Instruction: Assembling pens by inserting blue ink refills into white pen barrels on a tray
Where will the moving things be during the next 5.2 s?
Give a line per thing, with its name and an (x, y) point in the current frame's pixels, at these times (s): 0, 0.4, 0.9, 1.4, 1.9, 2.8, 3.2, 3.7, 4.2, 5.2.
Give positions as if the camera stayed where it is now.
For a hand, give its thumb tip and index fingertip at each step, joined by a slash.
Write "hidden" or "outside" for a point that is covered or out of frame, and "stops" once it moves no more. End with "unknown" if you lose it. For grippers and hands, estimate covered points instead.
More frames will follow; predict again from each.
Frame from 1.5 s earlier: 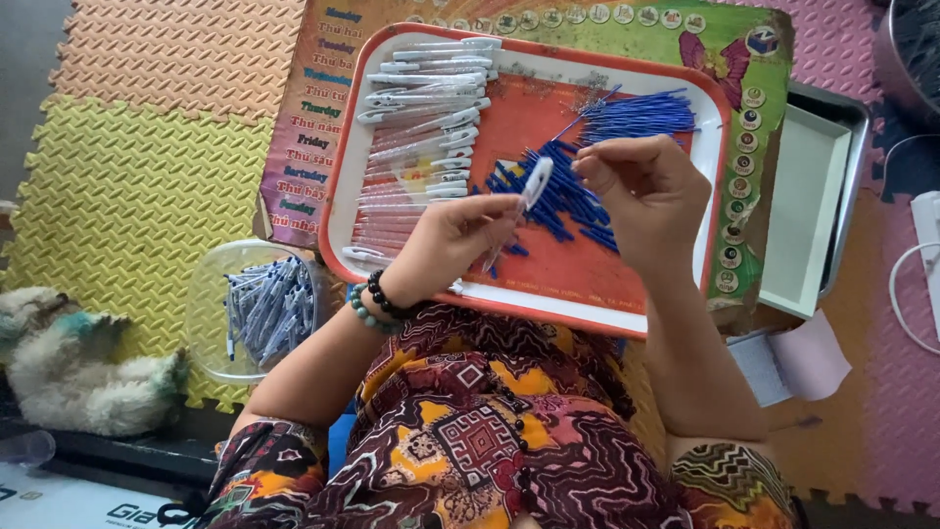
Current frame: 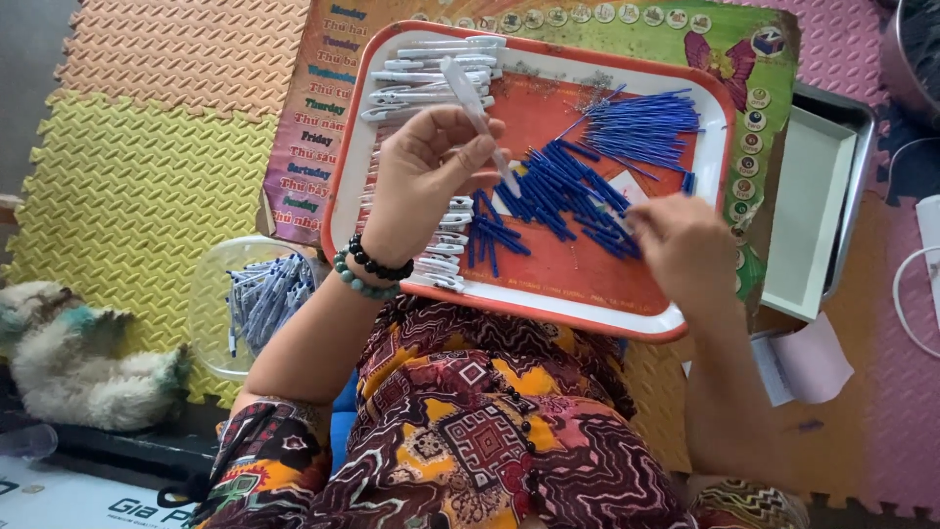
white pen barrel: (479, 123) (493, 175) (489, 201) (492, 213) (518, 233) (500, 227) (507, 242) (508, 247) (508, 246) (516, 248)
thin blue ink refill: hidden (622, 166) (617, 175) (573, 196) hidden hidden hidden hidden hidden hidden
blue pen plunger: hidden hidden hidden hidden hidden (584, 241) (572, 224) (569, 233) (575, 231) (571, 241)
left hand: (491, 138)/(486, 118) (500, 188)/(491, 158) (487, 213)/(487, 187) (491, 223)/(495, 199) (516, 243)/(524, 222) (505, 239)/(505, 218) (502, 251)/(513, 232) (503, 255)/(514, 236) stops
right hand: (630, 222)/(631, 214) (645, 181)/(651, 169) (632, 192)/(642, 184) (601, 194)/(601, 192) (562, 212)/(555, 204) (594, 246)/(596, 239) (584, 227)/(576, 217) (573, 233)/(566, 222) (585, 233)/(585, 220) (566, 249)/(572, 236)

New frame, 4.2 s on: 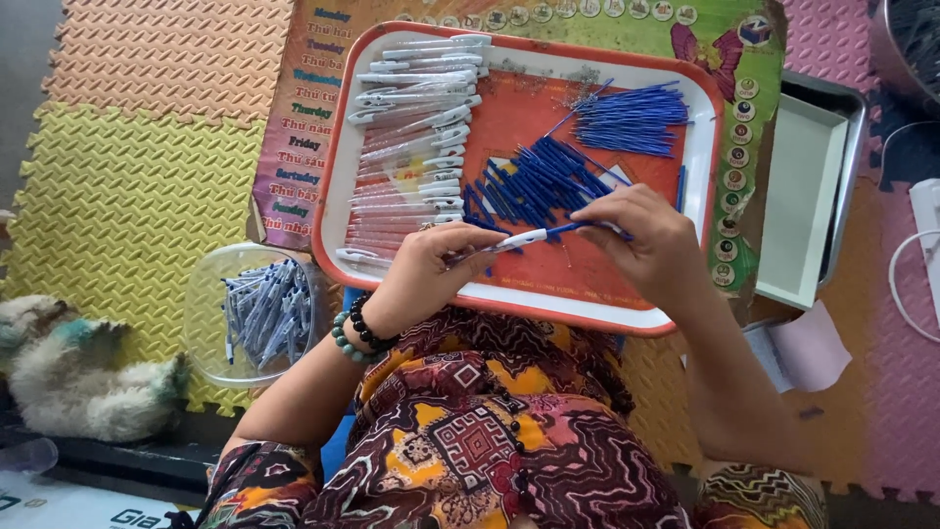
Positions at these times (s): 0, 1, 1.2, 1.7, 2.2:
white pen barrel: (499, 245) (507, 246) (509, 250) (511, 252) (408, 207)
left hand: (494, 255)/(504, 237) (495, 255)/(506, 239) (494, 258)/(508, 243) (497, 256)/(511, 243) (407, 227)/(413, 201)
right hand: (576, 229)/(575, 216) (557, 246)/(563, 233) (560, 247)/(568, 253) (567, 231)/(578, 274) (607, 212)/(607, 219)

